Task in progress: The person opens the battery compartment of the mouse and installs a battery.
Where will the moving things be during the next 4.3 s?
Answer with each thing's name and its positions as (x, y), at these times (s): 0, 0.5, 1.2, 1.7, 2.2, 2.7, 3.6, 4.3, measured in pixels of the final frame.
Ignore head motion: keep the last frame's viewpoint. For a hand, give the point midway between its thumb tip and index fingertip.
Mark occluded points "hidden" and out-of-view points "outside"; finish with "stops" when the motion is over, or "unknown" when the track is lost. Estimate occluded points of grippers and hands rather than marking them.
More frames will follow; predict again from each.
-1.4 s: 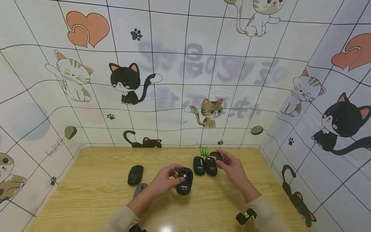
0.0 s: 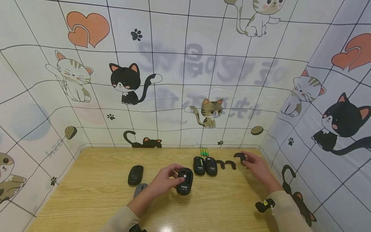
right hand: (245, 157) (247, 159) (247, 162) (247, 163) (247, 163) (247, 163) (243, 161) (227, 152)

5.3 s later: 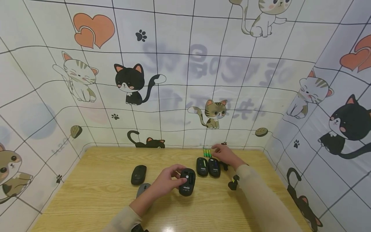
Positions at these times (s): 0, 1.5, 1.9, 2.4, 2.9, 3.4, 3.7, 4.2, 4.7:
green and gold battery: (210, 153) (211, 153) (212, 152) (215, 151) (213, 152) (209, 156) (205, 159) (198, 165) (193, 171)
right hand: (214, 151) (215, 152) (215, 150) (217, 149) (216, 150) (211, 153) (207, 155) (201, 161) (197, 167)

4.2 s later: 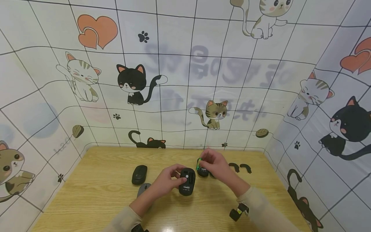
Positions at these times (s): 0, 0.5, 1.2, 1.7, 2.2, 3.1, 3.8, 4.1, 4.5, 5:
green and gold battery: (198, 164) (194, 170) (192, 174) (191, 175) (191, 175) (192, 175) (192, 175) (191, 175) (189, 175) (189, 173)
right hand: (202, 161) (198, 167) (194, 170) (193, 172) (192, 172) (194, 174) (193, 169) (193, 169) (190, 169) (189, 173)

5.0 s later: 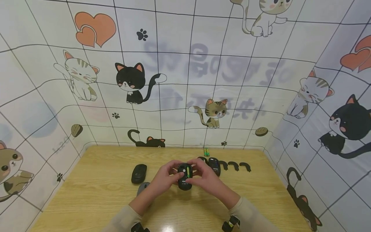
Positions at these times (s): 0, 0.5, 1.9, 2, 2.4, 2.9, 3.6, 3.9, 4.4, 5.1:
black wireless mouse: (185, 177) (185, 176) (190, 165) stops
green and gold battery: (188, 172) (188, 171) (193, 161) stops
left hand: (187, 169) (186, 167) (191, 165) (191, 165) (191, 164) (192, 165) (193, 166) (193, 166) (189, 165) (171, 172)
right hand: (188, 172) (188, 175) (193, 166) (193, 165) (193, 165) (193, 166) (193, 167) (193, 167) (194, 166) (185, 173)

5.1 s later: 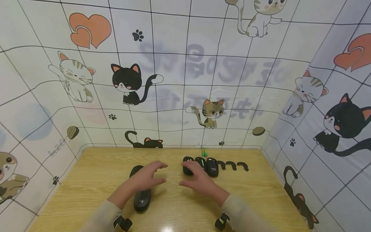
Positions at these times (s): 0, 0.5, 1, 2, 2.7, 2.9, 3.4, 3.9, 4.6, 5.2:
gray and black wireless mouse: (142, 198) (142, 198) (142, 198) (142, 198) (147, 194) (150, 192) (158, 188) (166, 181) (171, 177) (173, 176)
left hand: (169, 173) (156, 182) (148, 191) (145, 199) (149, 196) (152, 193) (160, 188) (168, 180) (173, 176) (175, 175)
right hand: (183, 173) (169, 183) (156, 189) (143, 199) (148, 195) (151, 192) (160, 187) (167, 180) (173, 179) (176, 177)

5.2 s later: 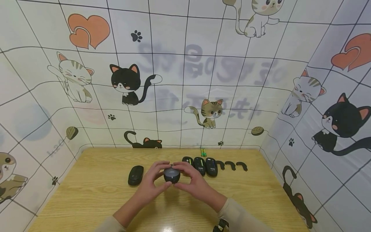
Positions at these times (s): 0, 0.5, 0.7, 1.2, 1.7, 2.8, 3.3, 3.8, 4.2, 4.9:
gray and black wireless mouse: (172, 175) (173, 175) (173, 175) (175, 174) (176, 174) (174, 180) (175, 183) (177, 184) stops
left hand: (174, 175) (175, 176) (175, 176) (177, 175) (178, 175) (176, 174) (177, 176) (179, 177) stops

